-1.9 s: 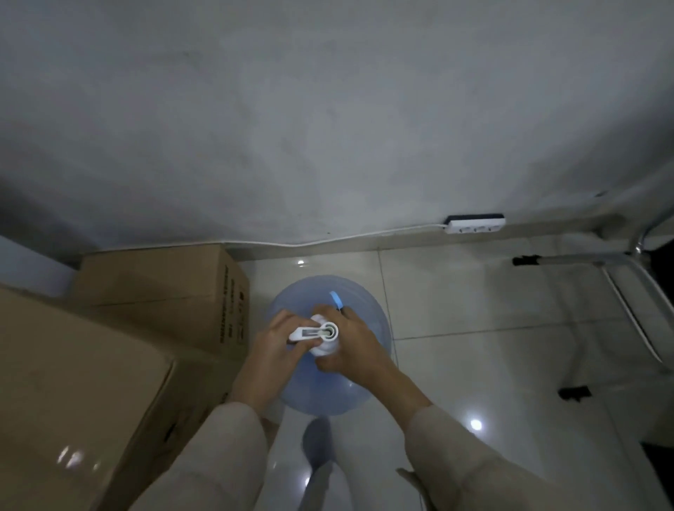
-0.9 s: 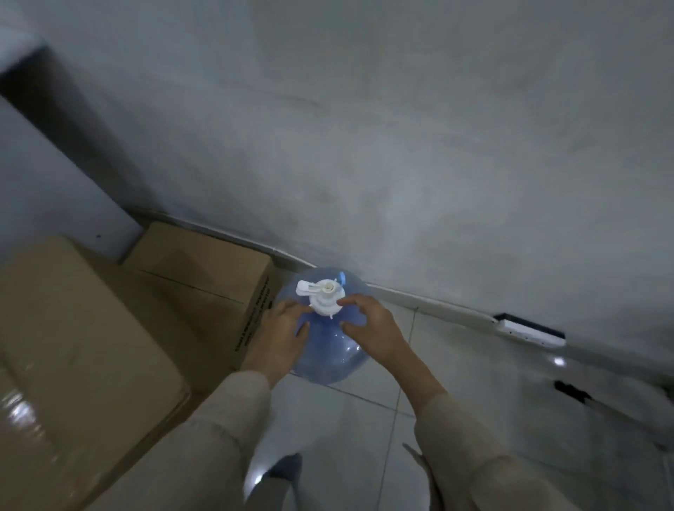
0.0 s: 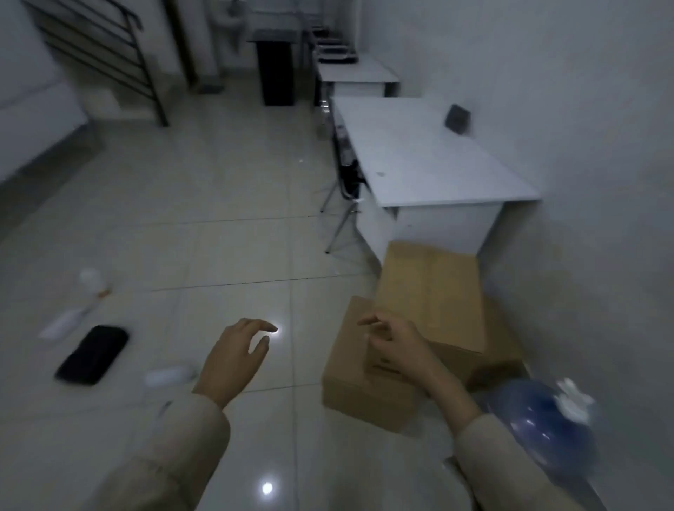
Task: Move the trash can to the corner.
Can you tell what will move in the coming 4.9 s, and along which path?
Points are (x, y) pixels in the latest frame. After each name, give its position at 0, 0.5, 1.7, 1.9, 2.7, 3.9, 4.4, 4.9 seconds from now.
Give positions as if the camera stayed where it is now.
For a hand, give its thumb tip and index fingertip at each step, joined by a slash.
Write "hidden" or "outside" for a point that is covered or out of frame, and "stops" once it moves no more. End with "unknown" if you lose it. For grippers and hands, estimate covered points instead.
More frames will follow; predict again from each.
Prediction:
small round gray trash can: hidden (181, 418) (181, 418) (181, 416) (253, 403) (433, 461) (428, 456) (428, 456)
left hand: (266, 337)/(278, 329) outside (128, 405)/(133, 398) (156, 410)/(154, 403) (245, 399)/(247, 385) (424, 459)/(430, 441) (426, 432)/(432, 432) (403, 314)/(415, 314)
right hand: (367, 337)/(356, 325) (45, 375)/(23, 370) (173, 404)/(180, 392) (184, 406)/(200, 397) (255, 403)/(276, 398) (432, 468)/(449, 475) (433, 452)/(435, 451) (457, 347)/(453, 339)

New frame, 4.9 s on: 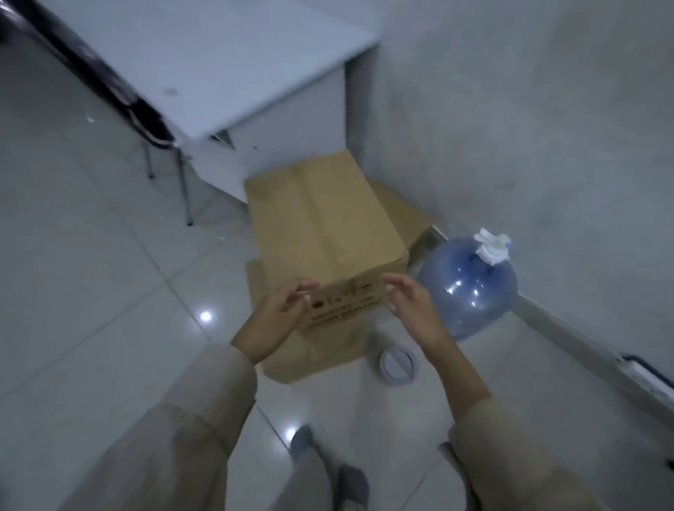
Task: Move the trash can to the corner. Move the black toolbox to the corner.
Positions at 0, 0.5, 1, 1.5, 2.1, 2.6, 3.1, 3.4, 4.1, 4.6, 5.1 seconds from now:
left hand: (298, 295)/(313, 285) outside unknown
right hand: (383, 289)/(372, 279) outside unknown

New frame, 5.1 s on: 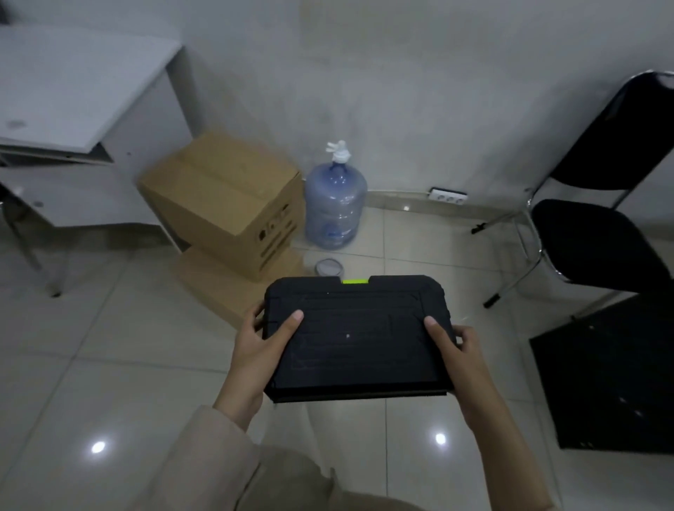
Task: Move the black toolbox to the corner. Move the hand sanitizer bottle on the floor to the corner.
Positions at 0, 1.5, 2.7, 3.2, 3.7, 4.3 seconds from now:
black toolbox with green latch: (357, 337) (406, 199) (387, 236) (387, 241) (387, 241) hidden
left hand: (298, 310)/(271, 292) (387, 177)/(375, 178) (384, 225)/(377, 224) (377, 146)/(374, 147) (342, 134)/(340, 134) (219, 340)/(214, 335)
right hand: (428, 319)/(436, 326) (435, 186)/(438, 195) (402, 231)/(400, 232) (421, 130)/(416, 132) (402, 111)/(396, 112) (265, 227)/(257, 237)

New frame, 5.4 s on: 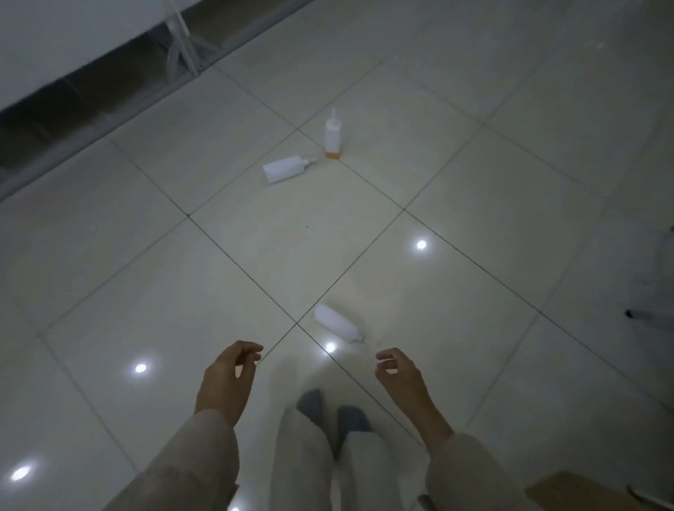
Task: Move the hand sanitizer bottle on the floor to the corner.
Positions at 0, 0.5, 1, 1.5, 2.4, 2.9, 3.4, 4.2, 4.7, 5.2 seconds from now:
white bottle with clear pump: (336, 322) (332, 321) (308, 290) (274, 189) (243, 151) (252, 160) (300, 68) (670, 245) hidden hidden
white bottle with white pump: (284, 169) (284, 169) (284, 169) (284, 169) (284, 169) (304, 168) (348, 64) outside hidden hidden
left hand: (249, 358)/(265, 353) (292, 315)/(298, 311) (296, 314)/(288, 283) (269, 209)/(253, 181) (251, 148)/(233, 147) (260, 153)/(244, 156) (310, 60)/(290, 60) outside unknown
right hand: (377, 372)/(376, 361) (334, 337)/(343, 313) (318, 302)/(309, 274) (290, 197)/(276, 163) (275, 156)/(287, 151) (297, 169)/(300, 164) (332, 76)/(352, 39) outside unknown

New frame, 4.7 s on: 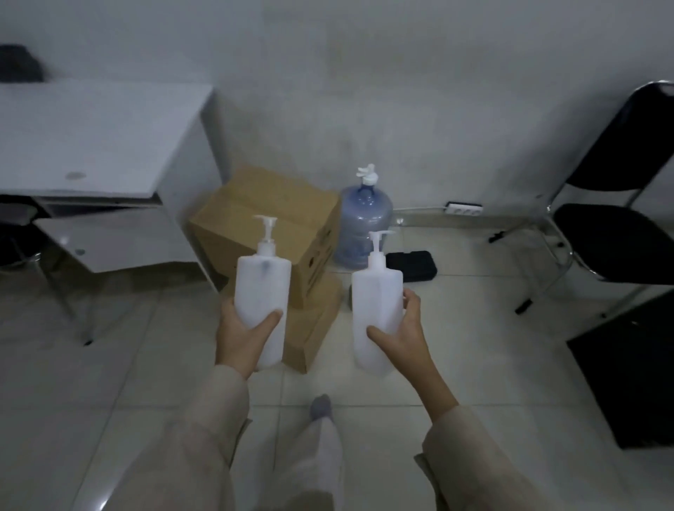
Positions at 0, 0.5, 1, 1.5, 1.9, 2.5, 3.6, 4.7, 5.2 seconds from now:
white bottle with clear pump: (261, 306) (368, 181) (390, 170) (374, 209) (360, 250) (353, 270) hidden hidden hidden
white bottle with white pump: (377, 316) (441, 188) (448, 163) (410, 205) (387, 247) (377, 265) hidden hidden hidden
left hand: (285, 302)/(252, 292) (386, 184)/(356, 178) (403, 171)/(376, 163) (383, 214)/(365, 204) (365, 254)/(354, 246) (358, 277)/(344, 267) (335, 268)/(334, 267) outside outside
right hand: (370, 324)/(399, 288) (430, 196)/(460, 169) (443, 166)/(458, 153) (407, 212)/(413, 201) (386, 254)/(389, 247) (381, 274)/(380, 260) (358, 236)/(347, 238) (169, 395)/(157, 407) outside

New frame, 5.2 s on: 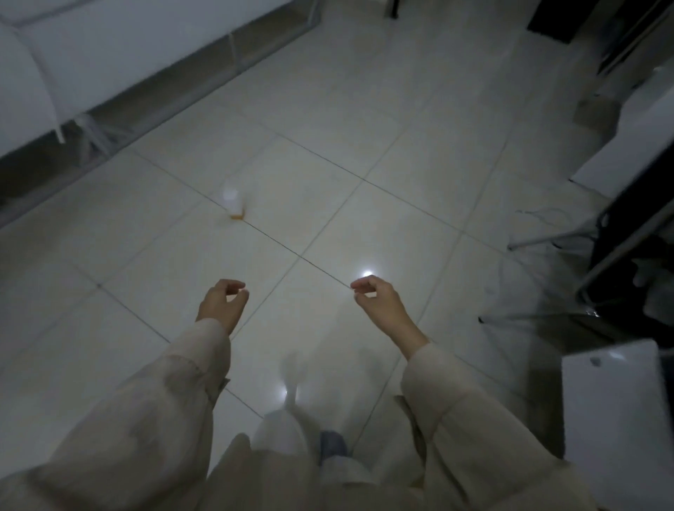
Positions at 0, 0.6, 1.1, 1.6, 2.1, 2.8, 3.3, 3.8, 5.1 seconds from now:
pump bottle with orange liquid: (233, 202) (233, 202) (233, 202) (233, 202) (229, 200) (156, 127) (200, 229) (455, 381) outside
left hand: (240, 286)/(239, 282) (170, 160)/(174, 154) (185, 145)/(186, 139) (210, 191)/(209, 185) (211, 198)/(204, 193) (167, 110)/(130, 112) (195, 202)/(179, 232) (441, 354)/(475, 401) outside
right hand: (353, 291)/(346, 285) (263, 154)/(258, 150) (240, 136)/(237, 134) (236, 193)/(239, 183) (227, 196)/(225, 186) (154, 98)/(119, 83) (197, 182)/(160, 192) (488, 357)/(488, 392) unknown

